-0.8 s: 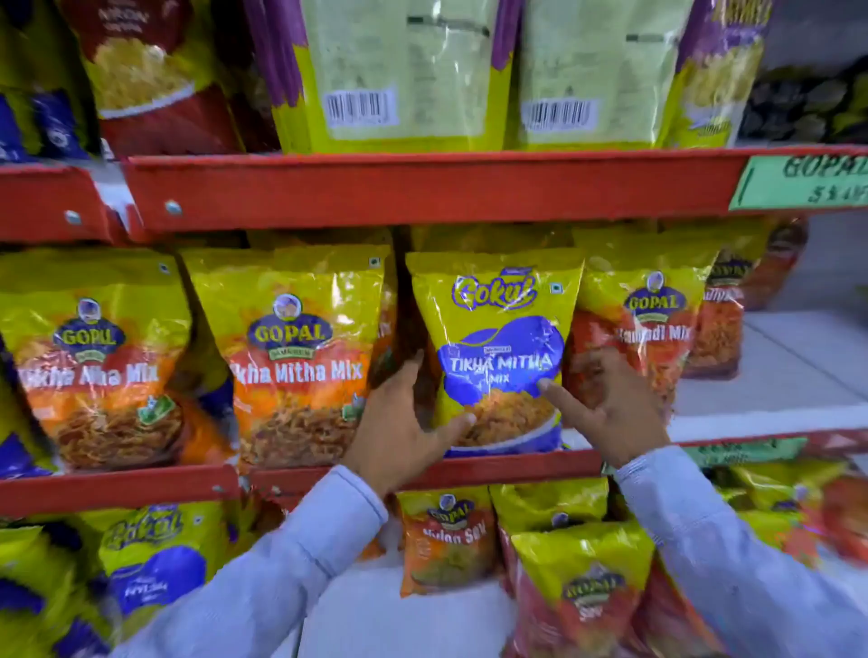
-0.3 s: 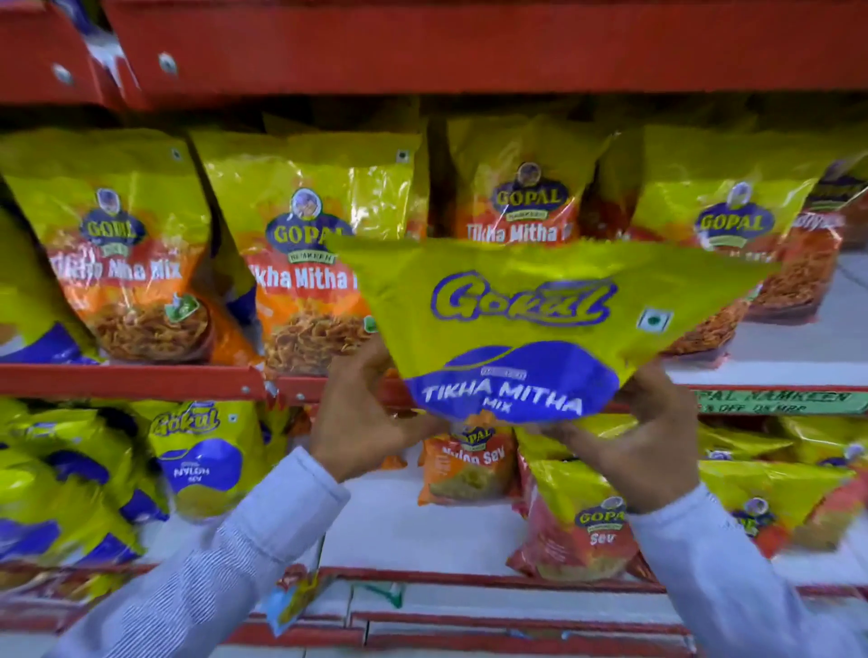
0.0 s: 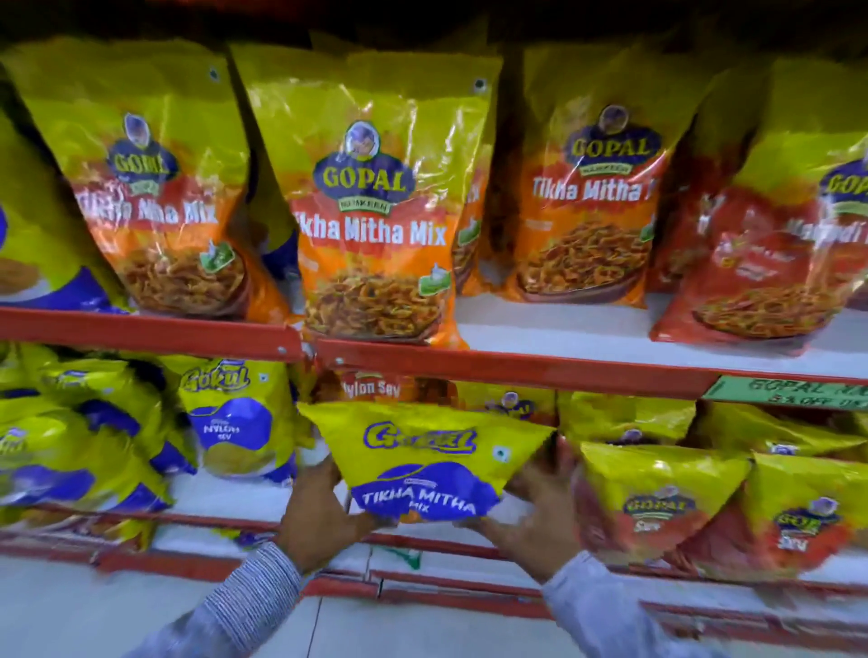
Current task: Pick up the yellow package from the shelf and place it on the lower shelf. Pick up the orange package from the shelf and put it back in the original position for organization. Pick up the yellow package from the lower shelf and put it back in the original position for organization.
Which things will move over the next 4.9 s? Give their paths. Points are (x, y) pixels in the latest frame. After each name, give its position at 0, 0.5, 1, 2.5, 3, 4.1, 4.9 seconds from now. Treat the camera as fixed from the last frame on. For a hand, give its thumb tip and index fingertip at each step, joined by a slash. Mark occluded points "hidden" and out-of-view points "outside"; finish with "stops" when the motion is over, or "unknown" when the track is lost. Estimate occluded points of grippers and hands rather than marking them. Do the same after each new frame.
yellow and blue Gokul Tikha Mitha Mix packet: (425, 468) (384, 435) (379, 425) (379, 425) (379, 425) (379, 425) (388, 434)
orange and yellow Gopal Tikha Mitha Mix packet: (152, 193) (152, 193) (152, 193) (601, 209) (608, 238) (608, 231) (616, 235)
left hand: (402, 509)/(380, 460) (362, 482)/(349, 434) (194, 340)/(140, 264) (558, 348)/(515, 258) (610, 288)/(528, 201) (594, 194)/(594, 105) (365, 488)/(350, 435)
right hand: (454, 512)/(473, 472) (409, 477)/(421, 443) (271, 329)/(273, 264) (627, 340)/(643, 261) (661, 295)/(693, 228) (654, 177)/(710, 75) (414, 494)/(427, 446)

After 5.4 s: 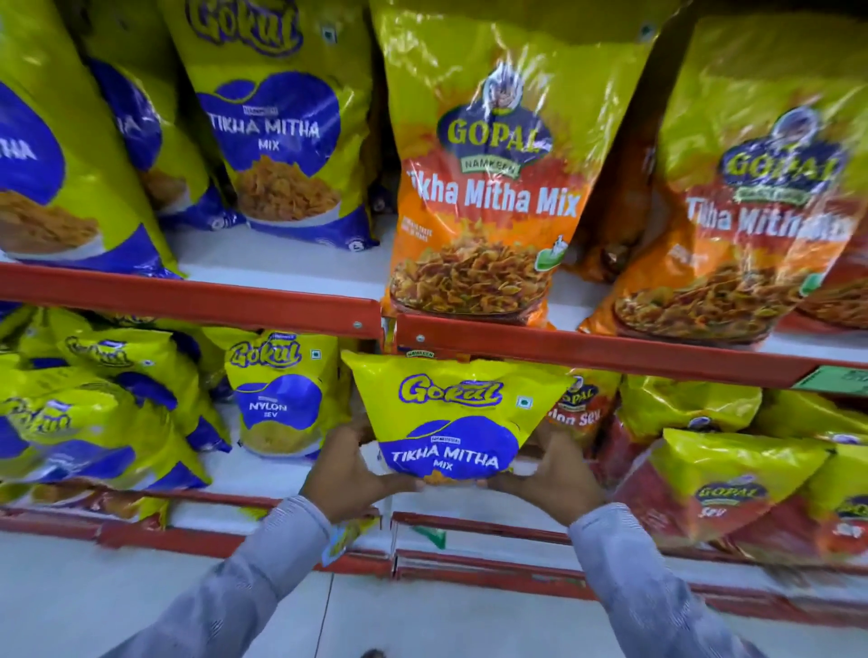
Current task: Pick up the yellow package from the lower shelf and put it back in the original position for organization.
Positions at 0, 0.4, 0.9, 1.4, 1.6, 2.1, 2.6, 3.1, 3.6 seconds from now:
yellow and blue Gokul Tikha Mitha Mix packet: (450, 427) (402, 337) (218, 140) (219, 142) (242, 155) stops
left hand: (430, 488)/(413, 426) (373, 430)/(342, 359) (178, 206)/(180, 171) (155, 63)/outside (164, 23)/outside (198, 135)/(196, 58) (385, 193)/(388, 100) (482, 202)/(485, 95) outside
right hand: (483, 484)/(492, 429) (467, 431)/(475, 345) (252, 218)/(298, 146) (281, 77)/outside (298, 29)/outside (276, 131)/(277, 41) (472, 180)/(504, 83) (635, 195)/(697, 106) outside

